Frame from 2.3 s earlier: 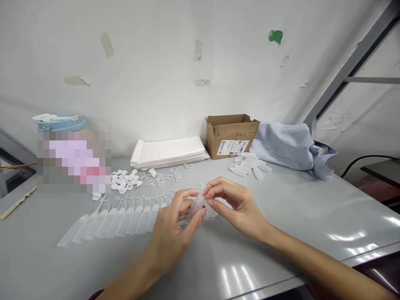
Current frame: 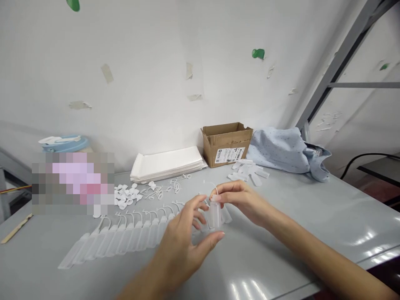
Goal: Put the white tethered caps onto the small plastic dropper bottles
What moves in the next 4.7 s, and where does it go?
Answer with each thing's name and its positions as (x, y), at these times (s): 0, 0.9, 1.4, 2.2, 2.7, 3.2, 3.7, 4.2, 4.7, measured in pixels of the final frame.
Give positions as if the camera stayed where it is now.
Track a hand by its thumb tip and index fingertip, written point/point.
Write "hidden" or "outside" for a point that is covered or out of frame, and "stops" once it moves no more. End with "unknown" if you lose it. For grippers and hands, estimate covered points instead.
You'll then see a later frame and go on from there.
small translucent dropper bottle with tethered cap: (214, 213) (230, 203) (231, 210) stops
left hand: (216, 228)/(208, 198) (232, 210)/(232, 197) (233, 217)/(232, 204) (231, 217)/(227, 202) (221, 251)/(223, 240) (221, 254)/(224, 238) (221, 250)/(222, 224) (210, 232)/(211, 212) (187, 179)/(186, 180)
right hand: (214, 199)/(214, 204) (231, 191)/(229, 198) (233, 199)/(229, 202) (234, 202)/(234, 206) (240, 228)/(223, 201) (238, 225)/(224, 203) (237, 225)/(223, 202) (238, 220)/(224, 193) (235, 181)/(231, 177)

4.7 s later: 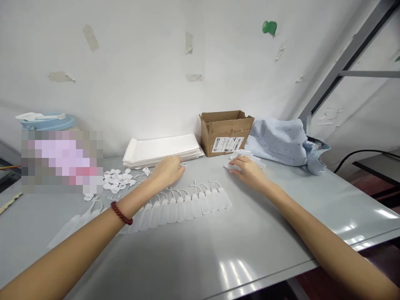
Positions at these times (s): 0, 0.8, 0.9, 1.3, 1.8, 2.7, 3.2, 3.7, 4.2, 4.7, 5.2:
small translucent dropper bottle: (236, 167) (209, 195) (209, 199) (208, 203) (212, 191) (232, 192) (232, 196) stops
white tethered cap: (183, 165) (198, 192) (199, 193) (203, 191) (209, 184) (228, 184) (227, 187) stops
left hand: (182, 166)/(181, 167) (195, 193)/(199, 195) (196, 197)/(200, 198) (196, 202)/(206, 196) (204, 211)/(214, 189) (229, 207)/(229, 184) (225, 206)/(229, 189) (225, 206)/(229, 189) (190, 176)/(188, 172) (165, 181)/(174, 181) (168, 183)/(175, 183)
right hand: (231, 170)/(227, 166) (210, 200)/(206, 188) (208, 204)/(204, 191) (207, 203)/(205, 190) (213, 196)/(212, 183) (231, 186)/(231, 186) (231, 190)/(230, 193) (231, 190)/(231, 193) (239, 168)/(236, 169) (245, 166)/(236, 164) (247, 169)/(237, 166)

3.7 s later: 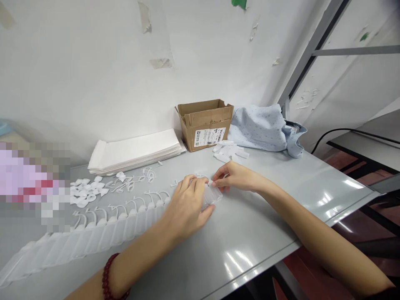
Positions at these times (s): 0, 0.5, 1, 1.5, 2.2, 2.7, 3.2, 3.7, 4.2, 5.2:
small translucent dropper bottle: hidden hidden (221, 159) (220, 161) (222, 162) (192, 188) (190, 193) (190, 195) (191, 188) (192, 206)
white tethered cap: hidden hidden hidden hidden (147, 178) (171, 181) (177, 182) (184, 186) (187, 184) (190, 192)
left hand: (209, 203)/(211, 185) (166, 177)/(166, 173) (140, 185)/(152, 184) (144, 188)/(154, 185) (147, 180)/(153, 175) (169, 200)/(177, 177) (185, 212)/(183, 176) (194, 218)/(193, 183) (195, 226)/(200, 194) (191, 219)/(189, 192)
right hand: (213, 185)/(214, 189) (221, 161)/(218, 162) (228, 158)/(219, 156) (230, 160)/(220, 158) (215, 163)/(212, 159) (194, 192)/(190, 180) (193, 197)/(189, 177) (194, 200)/(193, 182) (195, 191)/(189, 179) (191, 203)/(188, 187)

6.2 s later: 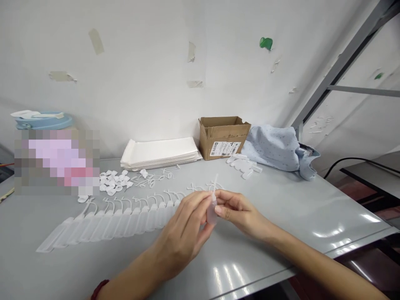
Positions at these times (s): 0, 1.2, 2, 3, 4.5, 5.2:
small translucent dropper bottle: (212, 212) (215, 211) (235, 184) (235, 197) (238, 196) (244, 193)
white tethered cap: (213, 197) (214, 197) (232, 176) (230, 189) (233, 187) (238, 184)
left hand: (207, 218)/(214, 199) (211, 216)/(215, 200) (205, 211)/(210, 198) (190, 200)/(194, 187) (175, 187)/(173, 174) (175, 186)/(172, 172)
right hand: (214, 208)/(203, 205) (215, 206)/(209, 197) (230, 181)/(231, 176) (232, 191)/(230, 191) (243, 211)/(228, 189) (250, 209)/(232, 185)

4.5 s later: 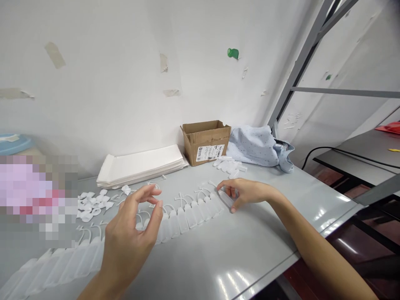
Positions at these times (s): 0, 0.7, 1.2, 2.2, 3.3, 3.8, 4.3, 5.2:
white tethered cap: hidden hidden hidden hidden hidden hidden (147, 191) (159, 193)
left hand: (157, 202)/(154, 188) (157, 201)/(153, 186) (157, 201)/(152, 186) (158, 201)/(152, 185) (146, 184)/(149, 186) (135, 187)/(141, 188) (144, 195)/(154, 197) (151, 210)/(154, 205)
right hand: (233, 213)/(217, 193) (239, 210)/(221, 189) (240, 207)/(224, 189) (229, 214)/(216, 192) unknown

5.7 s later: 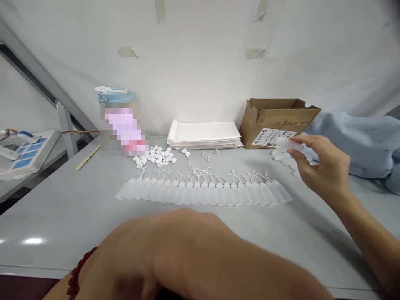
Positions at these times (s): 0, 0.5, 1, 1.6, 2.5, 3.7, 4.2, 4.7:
small translucent dropper bottle: (290, 145) (268, 164) (250, 190) (252, 189) (251, 198) (201, 233) stops
white tethered cap: (227, 167) (234, 173) (243, 181) (246, 178) (251, 181) (202, 216) stops
right hand: (293, 147)/(288, 139) (271, 168)/(270, 159) (253, 198)/(245, 182) (255, 196)/(246, 179) (256, 196)/(251, 186) unknown

